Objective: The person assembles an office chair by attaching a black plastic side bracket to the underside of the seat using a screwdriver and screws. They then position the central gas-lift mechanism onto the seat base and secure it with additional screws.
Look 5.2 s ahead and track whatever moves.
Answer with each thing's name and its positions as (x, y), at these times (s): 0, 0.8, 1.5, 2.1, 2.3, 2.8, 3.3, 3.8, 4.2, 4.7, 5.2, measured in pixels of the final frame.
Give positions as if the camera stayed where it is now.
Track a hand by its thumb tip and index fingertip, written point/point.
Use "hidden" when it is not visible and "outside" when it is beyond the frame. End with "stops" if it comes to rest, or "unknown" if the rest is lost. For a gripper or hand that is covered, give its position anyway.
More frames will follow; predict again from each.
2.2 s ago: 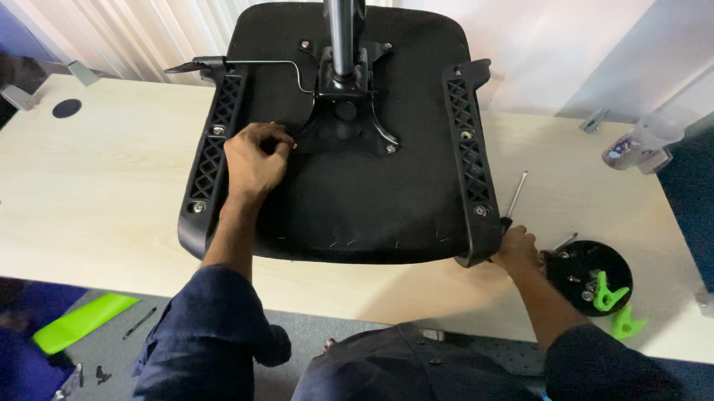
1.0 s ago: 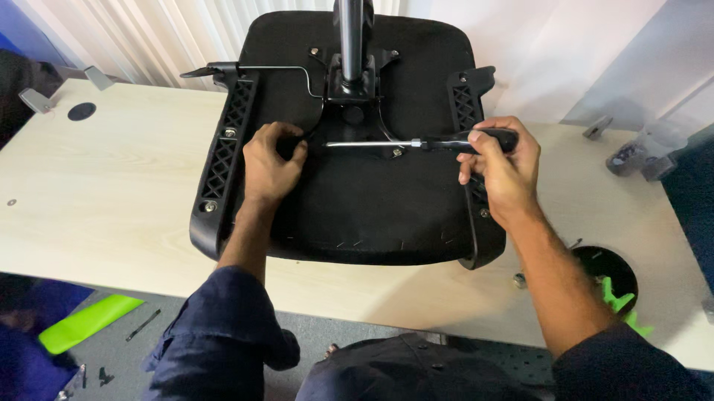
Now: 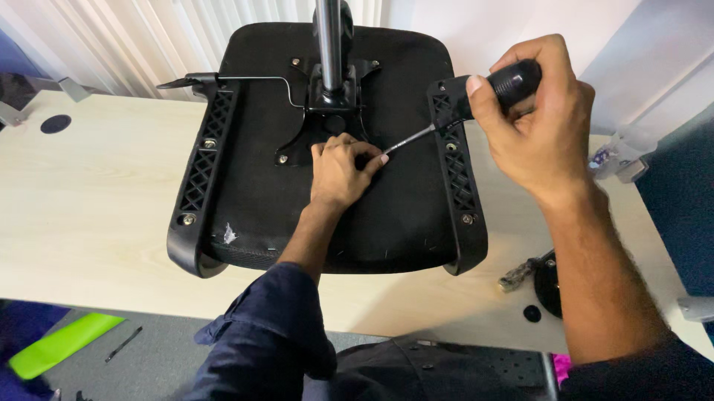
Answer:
black-handled screwdriver: (448, 119) (435, 91) (417, 79) (389, 79) (386, 81) (387, 81) (373, 88) (386, 94) (379, 90) (389, 88) (387, 97)
right hand: (480, 80)/(508, 74) (444, 32)/(471, 19) (434, 27)/(443, 22) (379, 26)/(410, 2) (375, 28)/(405, 3) (387, 23)/(412, 9) (369, 37)/(378, 6) (407, 34)/(415, 17) (384, 19)/(397, 32) outside/(417, 41) outside/(415, 53)

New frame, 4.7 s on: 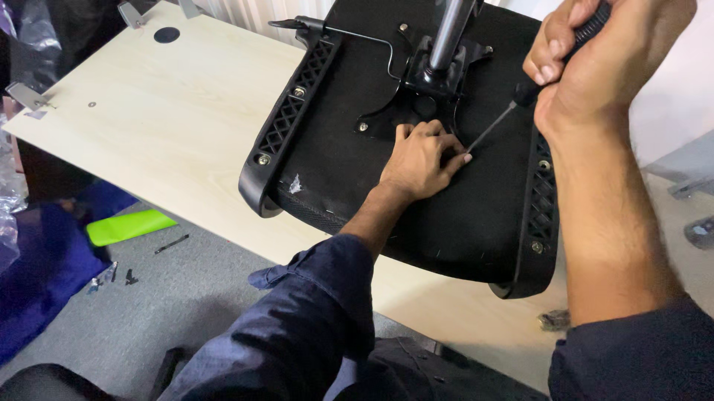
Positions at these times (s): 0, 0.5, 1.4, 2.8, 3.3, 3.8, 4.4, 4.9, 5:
black-handled screwdriver: (524, 95) (523, 104) (528, 101) (494, 85) (499, 96) (517, 99) (534, 95) (524, 106) (527, 107)
left hand: (467, 161)/(458, 155) (469, 162)/(454, 157) (468, 159)/(459, 153) (461, 157)/(454, 151) (455, 160)/(444, 158) (455, 165)/(443, 155) (459, 161)/(446, 150) stops
right hand: outside/(583, 49) outside/(577, 63) outside/(597, 66) outside/(529, 5) (539, 28)/(529, 62) (528, 76)/(517, 99) (546, 78)/(538, 96) (536, 46)/(542, 56) (534, 58)/(540, 69)

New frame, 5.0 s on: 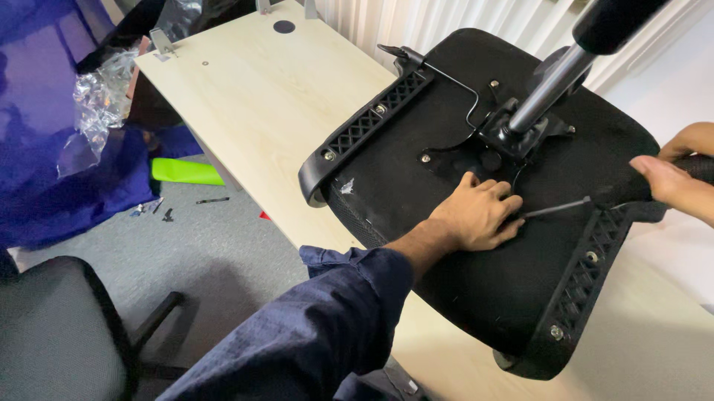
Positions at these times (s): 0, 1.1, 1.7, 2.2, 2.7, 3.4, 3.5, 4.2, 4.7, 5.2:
black-handled screwdriver: (605, 197) (624, 196) (617, 207) (628, 208) (642, 217) (548, 127) (529, 115) (464, 94) (456, 92) (459, 89)
silver screw: (425, 158) (425, 158) (425, 158) (425, 158) (425, 158) (433, 161) (434, 161) (443, 164) (447, 163) (444, 158)
left hand: (518, 226)/(510, 211) (520, 237)/(509, 215) (510, 233)/(516, 208) (511, 233)/(517, 209) (514, 235)/(520, 211) (433, 164)/(433, 156) (433, 162)/(433, 153) (431, 164)/(429, 160) (435, 162)/(432, 159) (435, 158)/(435, 152)
right hand: (628, 151)/(631, 164) (656, 210)/(663, 166) (649, 206)/(667, 192) (666, 212)/(682, 200) (678, 206)/(706, 203) (579, 126)/(606, 91) (556, 118)/(577, 84) (492, 87)/(494, 59) (478, 92)/(474, 62) (463, 83)/(476, 32)

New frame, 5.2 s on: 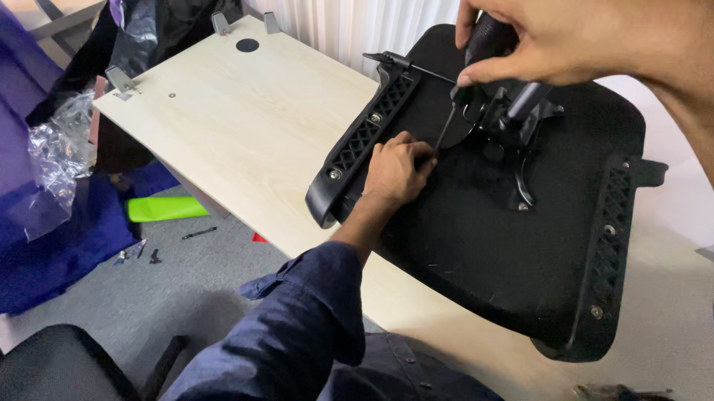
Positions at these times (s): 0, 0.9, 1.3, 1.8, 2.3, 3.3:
right hand: (465, 87)/(472, 34) (465, 50)/(503, 21) (477, 51)/(490, 1) (473, 55)/(504, 16) (472, 59)/(512, 30) outside/(478, 43)

